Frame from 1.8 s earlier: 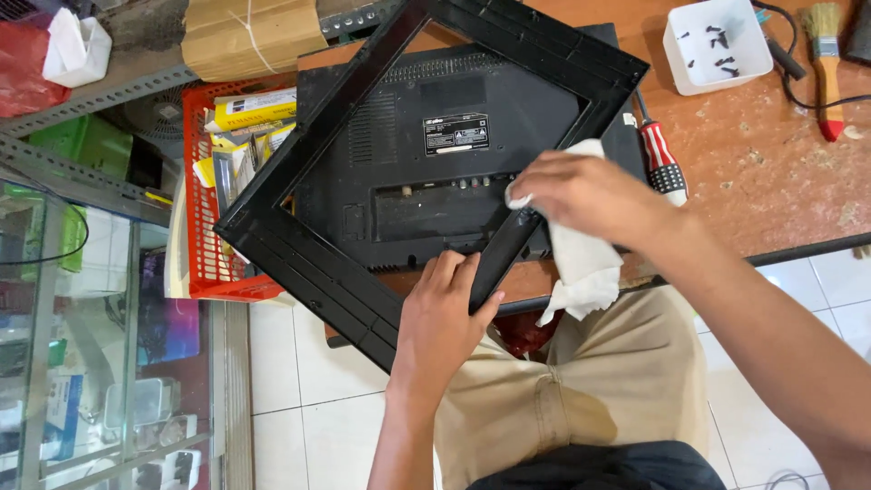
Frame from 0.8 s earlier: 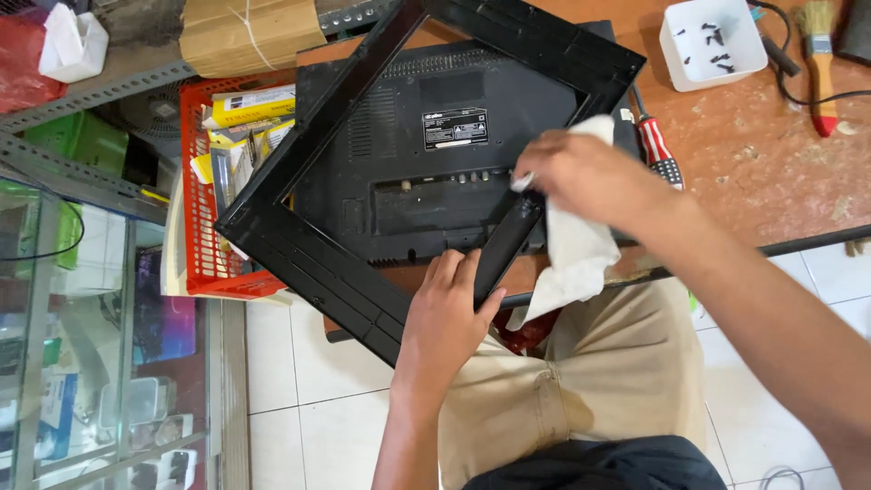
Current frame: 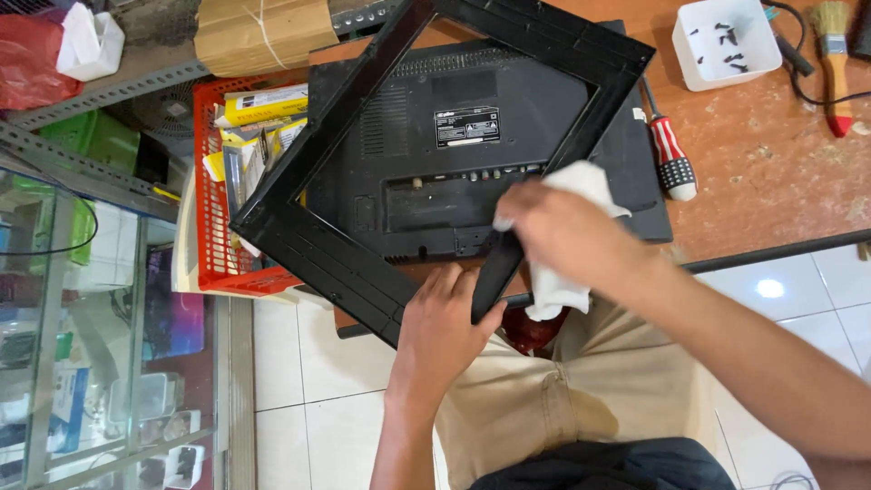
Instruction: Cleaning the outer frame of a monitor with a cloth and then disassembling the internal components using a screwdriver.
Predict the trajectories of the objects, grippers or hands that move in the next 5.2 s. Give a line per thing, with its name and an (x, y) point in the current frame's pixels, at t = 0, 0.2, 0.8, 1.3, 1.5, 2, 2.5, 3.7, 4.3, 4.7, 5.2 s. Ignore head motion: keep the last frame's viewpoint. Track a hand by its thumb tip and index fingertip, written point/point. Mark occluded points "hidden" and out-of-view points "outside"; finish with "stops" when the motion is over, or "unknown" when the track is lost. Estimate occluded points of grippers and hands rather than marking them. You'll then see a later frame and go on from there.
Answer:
black plastic monitor bezel: (444, 150) (441, 158) (435, 187) (433, 189) (431, 191) (436, 186) (438, 186) (437, 188) (440, 173) (462, 148) (470, 149)
white cleaning cloth: (566, 245) (576, 233) (612, 232) (615, 236) (613, 231) (609, 236) (604, 237) (631, 227) (631, 226) (627, 222) (597, 247)
left hand: (503, 306)/(474, 277) (488, 317)/(465, 284) (530, 284)/(490, 236) (515, 269)/(492, 237) (515, 269)/(494, 236) (517, 268)/(496, 234) (517, 269)/(496, 233) (512, 270)/(491, 233) (512, 268)/(494, 235) (528, 238)/(506, 205) (546, 224)/(520, 191)
right hand: (525, 229)/(500, 221) (575, 163)/(560, 146) (604, 171)/(587, 152) (578, 159)/(577, 163) (568, 176)/(556, 175) (567, 190)/(554, 177) (567, 195)/(551, 177) (641, 163)/(630, 146) (636, 179)/(625, 167) (631, 207)/(646, 194) (610, 209)/(604, 199)

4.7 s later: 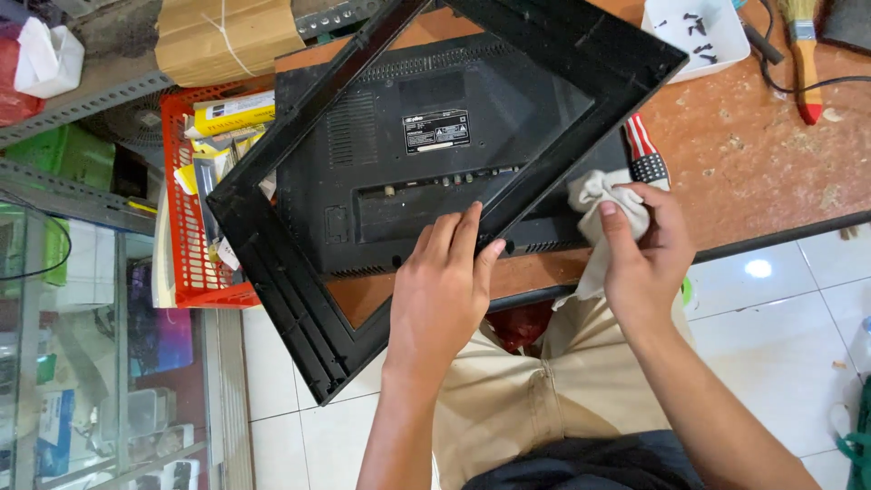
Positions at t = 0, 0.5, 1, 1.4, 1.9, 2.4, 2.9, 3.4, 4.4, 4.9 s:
black plastic monitor bezel: (429, 155) (436, 156) (428, 165) (430, 169) (430, 169) (428, 175) (447, 169) (457, 171) (473, 162) (449, 171)
white cleaning cloth: (604, 220) (574, 248) (579, 247) (589, 269) (618, 305) (595, 276) (579, 268) (579, 272) (549, 266) (565, 239)
left hand: (502, 244)/(479, 210) (520, 228)/(493, 195) (548, 229)/(524, 197) (585, 273)/(585, 269) (582, 274)/(566, 266) (506, 273)/(477, 236) (521, 277)/(487, 238) (528, 277)/(495, 239) (530, 278)/(503, 238) (519, 276)/(490, 239)
right hand: (607, 205)/(622, 191) (585, 209)/(579, 199) (585, 247)/(589, 208) (597, 316)/(615, 320) (649, 254)/(644, 244) (601, 235)/(594, 225) (579, 236)/(564, 226) (585, 241)/(571, 233) (555, 279)/(546, 276) (570, 260)/(562, 243)

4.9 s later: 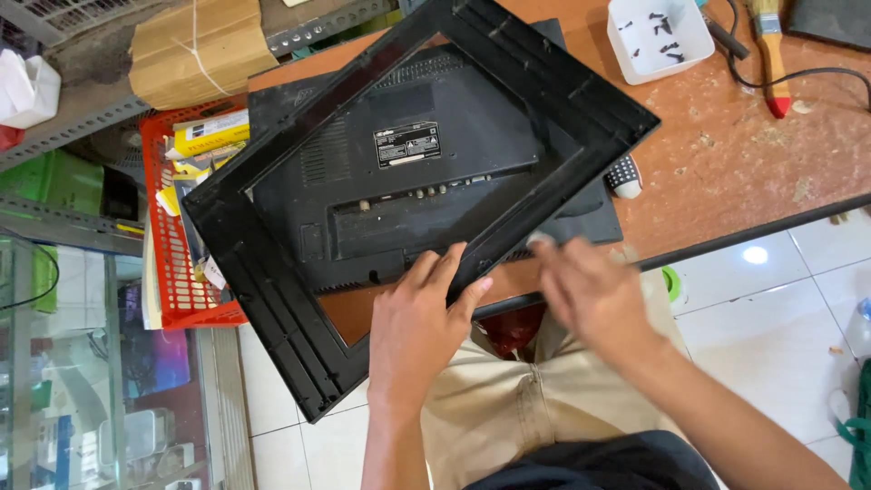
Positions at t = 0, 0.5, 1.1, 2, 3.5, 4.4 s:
black plastic monitor bezel: (411, 185) (390, 195) (385, 199) (397, 185) stops
white cleaning cloth: (540, 244) (568, 210) (583, 201) (552, 272) (571, 281) (559, 284)
left hand: (492, 284)/(463, 248) (468, 290)/(441, 255) (453, 301)/(428, 266) (428, 312)/(406, 281) (438, 311)/(416, 280) (443, 310)/(423, 280)
right hand: (546, 264)/(537, 248) (573, 234)/(566, 209) (585, 222)/(579, 197) (557, 220)/(554, 194) (583, 223)/(582, 219) (557, 214)/(544, 222)

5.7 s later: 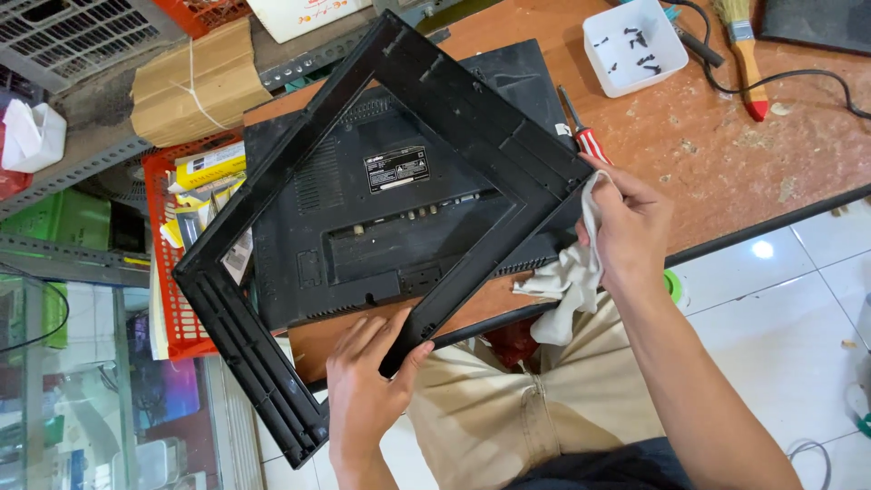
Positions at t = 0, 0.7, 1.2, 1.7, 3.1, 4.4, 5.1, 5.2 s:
black plastic monitor bezel: (373, 229) (367, 230) (348, 267) (362, 217) (364, 195) (356, 183) (403, 170) (400, 172)
white cleaning cloth: (574, 272) (573, 274) (560, 278) (555, 282) (578, 304) (566, 310) (578, 261) (583, 268)
left hand: (430, 343)/(407, 312) (420, 347)/(400, 319) (465, 305)/(432, 288) (438, 308)/(420, 293) (509, 317)/(458, 295) (544, 221)/(457, 188) (520, 319)/(473, 245) (520, 311)/(471, 246)
right hand: (595, 176)/(576, 158) (563, 203)/(571, 160) (541, 233)/(541, 195) (539, 244)/(551, 187) (558, 253)/(555, 226) (546, 259)/(531, 269) (515, 209)/(495, 204) (497, 222)/(479, 221)

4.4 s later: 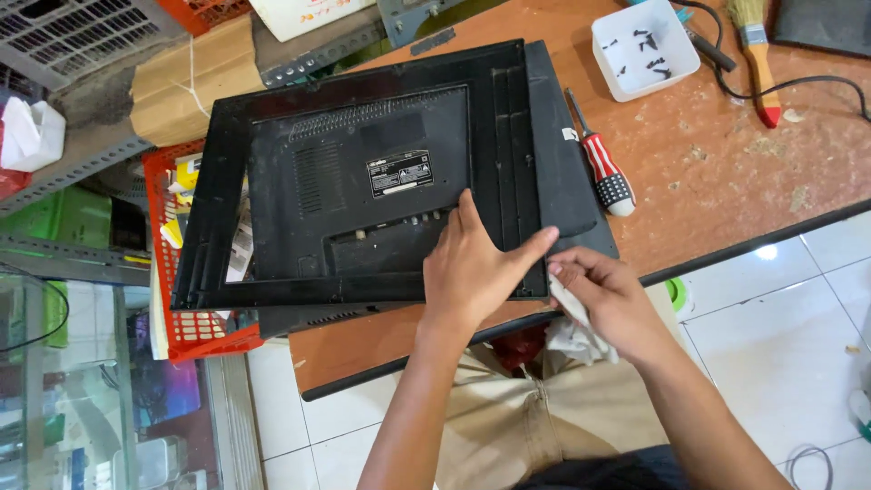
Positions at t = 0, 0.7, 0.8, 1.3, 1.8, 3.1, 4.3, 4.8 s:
black plastic monitor bezel: (362, 188) (410, 175) (407, 177) (405, 176) (404, 177) (400, 183) (394, 177) (370, 215)
white cleaning cloth: (576, 320) (590, 272) (594, 278) (592, 279) (588, 288) (561, 285) (626, 260) (576, 275)
left hand: (555, 231)/(464, 193) (528, 329)/(480, 252) (528, 320)/(479, 252) (530, 317)/(479, 253) (527, 315)/(476, 255) (415, 282)/(416, 225) (513, 319)/(471, 242) (548, 338)/(483, 254)
right hand: (555, 268)/(540, 277) (525, 217)/(504, 212) (506, 229)/(488, 228) (495, 233)/(487, 228) (489, 253)/(496, 234) (454, 324)/(449, 293) (602, 175)/(607, 152) (550, 267)/(568, 248)

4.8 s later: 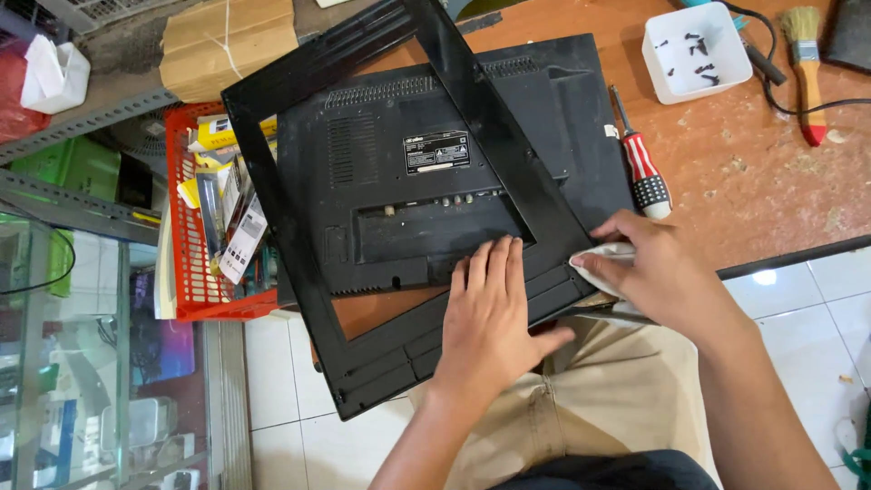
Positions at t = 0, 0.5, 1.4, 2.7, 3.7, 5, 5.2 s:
black plastic monitor bezel: (404, 191) (406, 198) (408, 198) (385, 186) (415, 192) (423, 176) (425, 176)
white cleaning cloth: (606, 272) (562, 231) (556, 224) (578, 262) (569, 275) (584, 282) (593, 276)
left hand: (572, 332)/(516, 241) (546, 339)/(524, 264) (551, 340)/(527, 263) (566, 351)/(465, 281) (460, 396)/(433, 319) (485, 337)/(442, 315) (488, 339)/(444, 313)
right hand: (581, 261)/(600, 245) (535, 228)/(562, 192) (526, 222)/(551, 183) (481, 255)/(475, 237) (474, 272)/(482, 272) (493, 224)/(518, 191) (506, 208)/(538, 171)

